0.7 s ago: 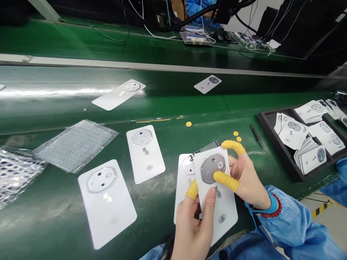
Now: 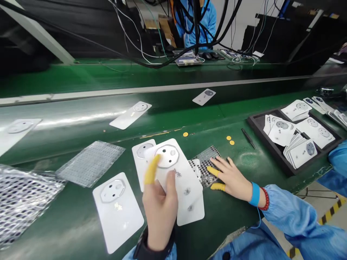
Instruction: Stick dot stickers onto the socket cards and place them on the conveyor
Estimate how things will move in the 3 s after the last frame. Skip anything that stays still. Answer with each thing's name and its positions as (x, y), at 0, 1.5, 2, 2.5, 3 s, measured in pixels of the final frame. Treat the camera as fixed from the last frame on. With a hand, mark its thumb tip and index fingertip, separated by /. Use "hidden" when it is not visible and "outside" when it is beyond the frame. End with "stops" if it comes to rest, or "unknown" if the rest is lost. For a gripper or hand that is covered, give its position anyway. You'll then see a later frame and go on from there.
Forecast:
black dot sticker sheet: (206, 165) (215, 176) (220, 180) (224, 178) (224, 178)
white socket card: (175, 176) (213, 189) (213, 189) (204, 183) (208, 197)
left hand: (178, 172)/(166, 160) (216, 174)/(218, 179) (217, 172)/(218, 181) (203, 178)/(199, 170) (211, 186)/(210, 187)
right hand: (213, 182)/(209, 165) (220, 180)/(214, 179) (227, 183)/(217, 182) (219, 162)/(215, 163) (213, 173)/(200, 175)

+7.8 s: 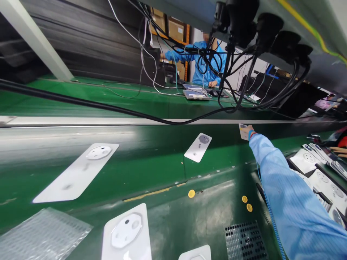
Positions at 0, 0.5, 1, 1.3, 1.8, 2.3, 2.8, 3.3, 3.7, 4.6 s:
black dot sticker sheet: (245, 242) (245, 242) (245, 242) (245, 242) (245, 242) (245, 242) (245, 242) (246, 230) (242, 255) outside
white socket card: hidden hidden (180, 186) (131, 254) (130, 258) stops
white socket card: (198, 147) (198, 147) (198, 147) (198, 147) (210, 152) (214, 145) outside outside outside outside

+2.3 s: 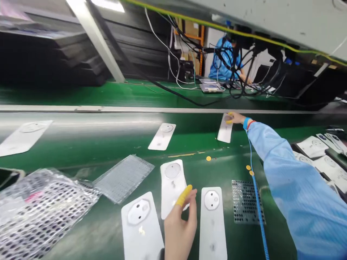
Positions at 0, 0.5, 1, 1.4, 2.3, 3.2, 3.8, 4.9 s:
black dot sticker sheet: (247, 202) (247, 202) (247, 186) (243, 197) (261, 196) (261, 196) (261, 196) (254, 193)
white socket card: (226, 128) (224, 206) (249, 219) (249, 219) (235, 210) (248, 228) (252, 224) (261, 229)
left hand: (193, 200)/(192, 193) (228, 207)/(204, 178) (259, 214)/(255, 217) (251, 208)/(250, 209) (239, 207)/(219, 190) (244, 229)/(235, 217) (248, 225)/(243, 219) (248, 213)/(248, 218)
right hand: (225, 113)/(227, 113) (241, 185)/(239, 171) (264, 215)/(260, 213) (254, 211)/(250, 211) (258, 203)/(258, 205) (260, 229)/(248, 226) (250, 212)/(248, 183) (260, 223)/(254, 219)

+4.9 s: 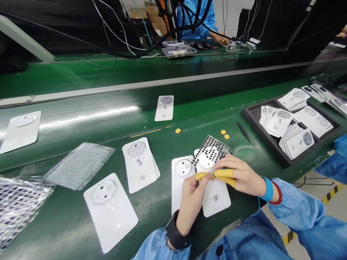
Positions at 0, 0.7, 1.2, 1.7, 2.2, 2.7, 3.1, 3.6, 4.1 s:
black dot sticker sheet: (213, 153) (213, 160) (213, 153) (220, 152) (215, 150) stops
white socket card: (214, 186) (214, 186) (214, 186) (214, 186) (203, 178) (208, 186) (209, 189) (211, 191) (211, 194)
left hand: (212, 173)/(215, 177) (211, 170)/(214, 172) (209, 168)/(214, 168) (205, 168)/(204, 167) (203, 175)/(191, 161) (211, 182)/(209, 183) (211, 186)/(209, 187) (212, 189)/(210, 187) (213, 191)/(210, 185)
right hand: (220, 179)/(213, 176) (216, 175)/(211, 172) (215, 175)/(215, 181) (218, 169)/(216, 171) (219, 157)/(216, 155) (208, 168)/(202, 169) (214, 179)/(205, 175) (218, 182)/(208, 177) (218, 185)/(206, 175)

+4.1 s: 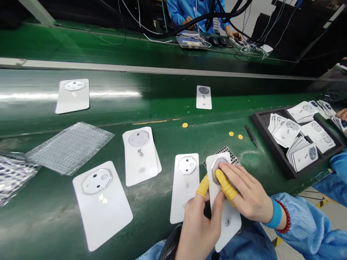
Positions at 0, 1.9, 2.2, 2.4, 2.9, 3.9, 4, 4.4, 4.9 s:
black dot sticker sheet: (228, 154) (228, 154) (228, 154) (228, 154) (222, 165) (226, 161) (225, 160) (236, 170) (236, 170)
white socket card: (204, 97) (217, 95) (217, 96) (208, 93) (177, 156) (211, 175) (211, 175) (209, 170) (219, 180)
left hand: (222, 196)/(217, 189) (189, 163)/(189, 159) (185, 162)/(186, 158) (187, 160)/(183, 151) (179, 160)/(162, 147) (212, 172)/(215, 173) (212, 172)/(213, 175) (209, 171)/(199, 158) (221, 185)/(213, 170)
right hand: (230, 191)/(217, 177) (213, 101)/(220, 97) (211, 91)/(215, 91) (206, 99)/(207, 99) (226, 166)/(221, 164) (216, 180)/(208, 180) (216, 178)/(207, 179) (232, 154)/(229, 154) (226, 165)/(219, 167)

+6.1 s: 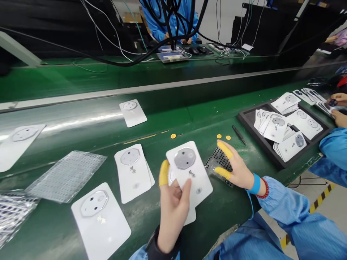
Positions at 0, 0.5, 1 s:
black dot sticker sheet: (220, 165) (216, 170) (211, 168)
white socket card: (190, 176) (205, 183) (205, 183)
left hand: (192, 177)/(168, 162) (208, 182)/(211, 180) (207, 182)/(210, 182)
right hand: (213, 173)/(213, 151) (224, 179)/(213, 181) (211, 182)/(203, 182)

